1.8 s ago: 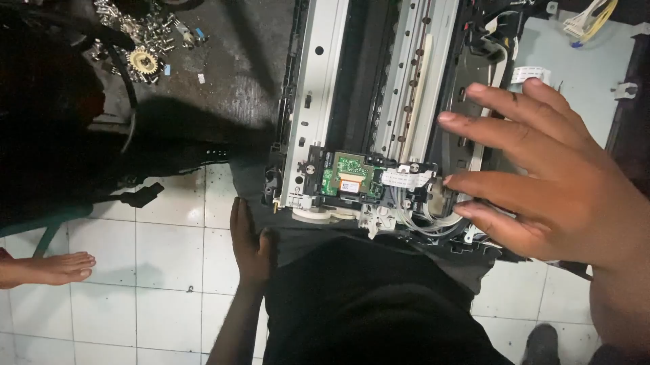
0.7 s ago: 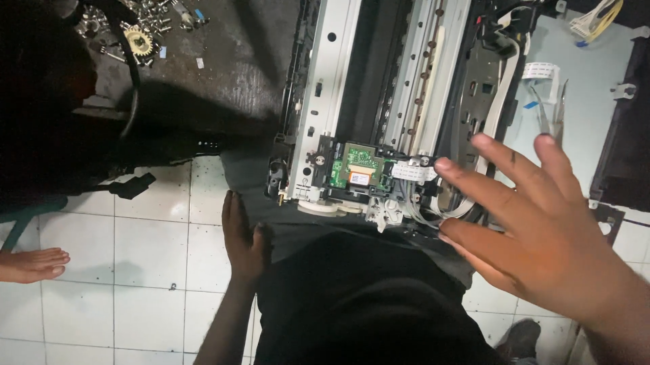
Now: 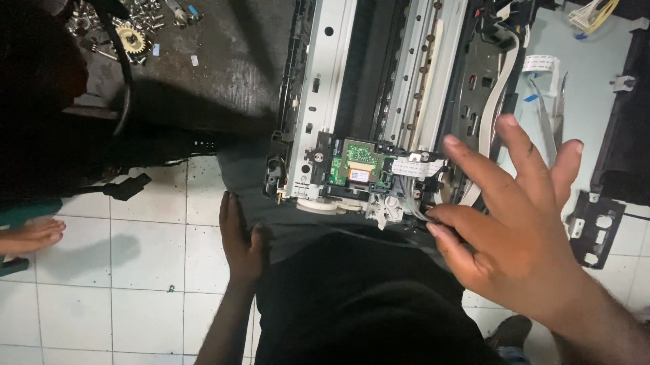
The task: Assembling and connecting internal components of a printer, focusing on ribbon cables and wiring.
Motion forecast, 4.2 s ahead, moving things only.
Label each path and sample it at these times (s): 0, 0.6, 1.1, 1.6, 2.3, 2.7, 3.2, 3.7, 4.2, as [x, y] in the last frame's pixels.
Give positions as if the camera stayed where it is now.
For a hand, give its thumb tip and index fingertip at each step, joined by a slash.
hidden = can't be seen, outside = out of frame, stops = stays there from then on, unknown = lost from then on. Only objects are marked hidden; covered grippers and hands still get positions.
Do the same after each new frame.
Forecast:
grey ink tube bundle: [429, 216] [431, 216] [463, 214] [465, 208] [474, 214] [473, 214] [476, 222] [472, 222] [465, 206]
left hand: [257, 225]/[231, 196] [258, 225]/[231, 195] [262, 226]/[233, 192] [380, 220]/[383, 231] [412, 195]/[412, 208] [421, 212]/[416, 209] [435, 196]/[421, 214] [430, 244]/[444, 201] [428, 204]/[430, 202]
right hand: [432, 218]/[438, 220] [450, 222]/[434, 227] [483, 208]/[492, 214] [482, 198]/[499, 198] [494, 199]/[513, 195] [495, 200]/[512, 195] [496, 216]/[500, 214] [480, 205]/[520, 214] [450, 238]/[470, 251]

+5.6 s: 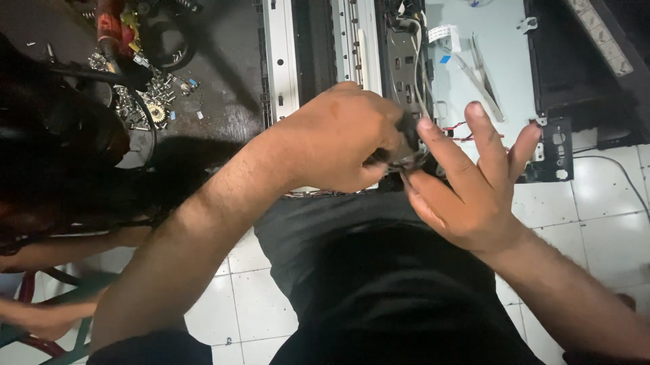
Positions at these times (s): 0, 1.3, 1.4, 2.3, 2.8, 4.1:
grey ink tube bundle: [408, 162] [412, 163] [410, 163] [415, 168] [414, 166] [422, 155]
left hand: [384, 160]/[390, 165] [383, 160]/[379, 158] [381, 166]/[382, 156] [379, 166]/[377, 162] [390, 181]/[377, 165] [404, 150]/[399, 149]
right hand: [413, 157]/[426, 183] [420, 163]/[424, 175] [419, 162]/[426, 169] [434, 177]/[444, 172] [429, 171]/[438, 169] [416, 193]/[440, 173]

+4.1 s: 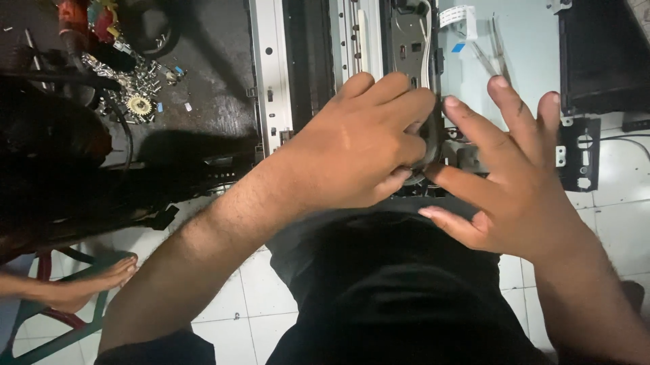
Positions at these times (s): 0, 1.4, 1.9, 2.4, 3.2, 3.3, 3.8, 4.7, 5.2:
grey ink tube bundle: [427, 162] [418, 175] [412, 176] [414, 188] [412, 183] [419, 185] [409, 176] [408, 183] [435, 192]
left hand: [406, 158]/[400, 158] [300, 254]/[275, 227] [292, 245]/[270, 220] [289, 239]/[274, 210] [288, 241]/[268, 212] [288, 242]/[267, 213] [288, 243]/[274, 217] [288, 246]/[272, 217] [282, 241]/[268, 212]
right hand: [419, 200]/[447, 180] [412, 264]/[386, 170] [400, 257]/[381, 173] [418, 263]/[381, 183] [411, 249]/[391, 181] [412, 258]/[383, 175] [406, 241]/[389, 165] [410, 173]/[426, 174] [438, 190]/[448, 186]

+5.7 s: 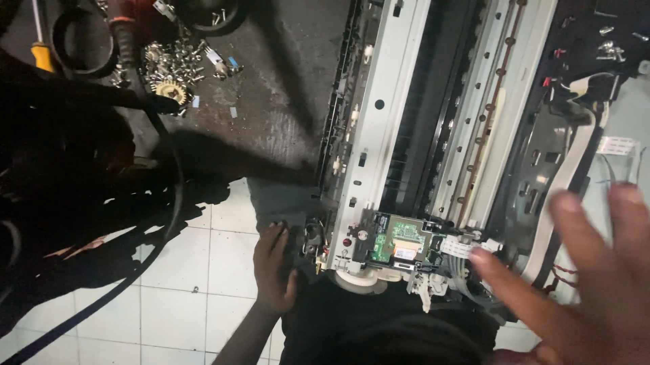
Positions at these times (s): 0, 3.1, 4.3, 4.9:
open printer chassis: [523, 147] [545, 143] [525, 152] [546, 191]
left hand: [296, 270]/[286, 234] [323, 300]/[292, 257] [337, 312]/[292, 267] [345, 358]/[278, 303]
right hand: [483, 361]/[473, 245] outside outside outside

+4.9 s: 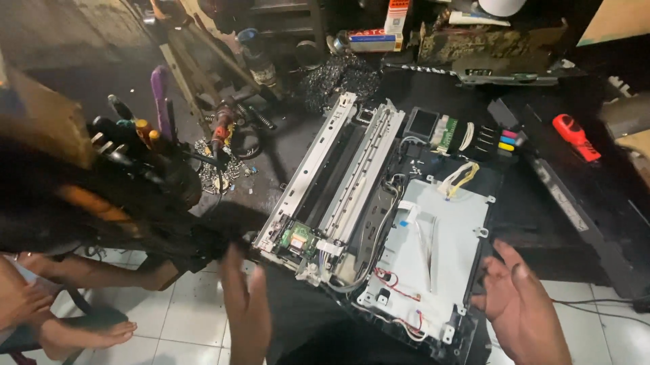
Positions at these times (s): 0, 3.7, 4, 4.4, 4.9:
open printer chassis: [384, 211] [379, 187] stops
left hand: [255, 268]/[233, 246] outside outside [271, 10]/[284, 15] [269, 231]/[266, 230]

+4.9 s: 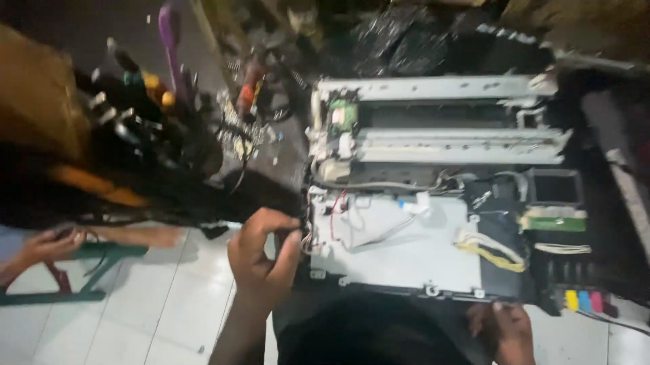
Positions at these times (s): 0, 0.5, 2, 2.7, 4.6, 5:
left hand: [296, 233]/[293, 232] [312, 211]/[312, 194] [300, 228]/[291, 235] [325, 159]/[321, 160] unknown
right hand: [495, 300]/[475, 313] [496, 307]/[481, 317] [491, 310]/[473, 320] [471, 337]/[464, 335] unknown

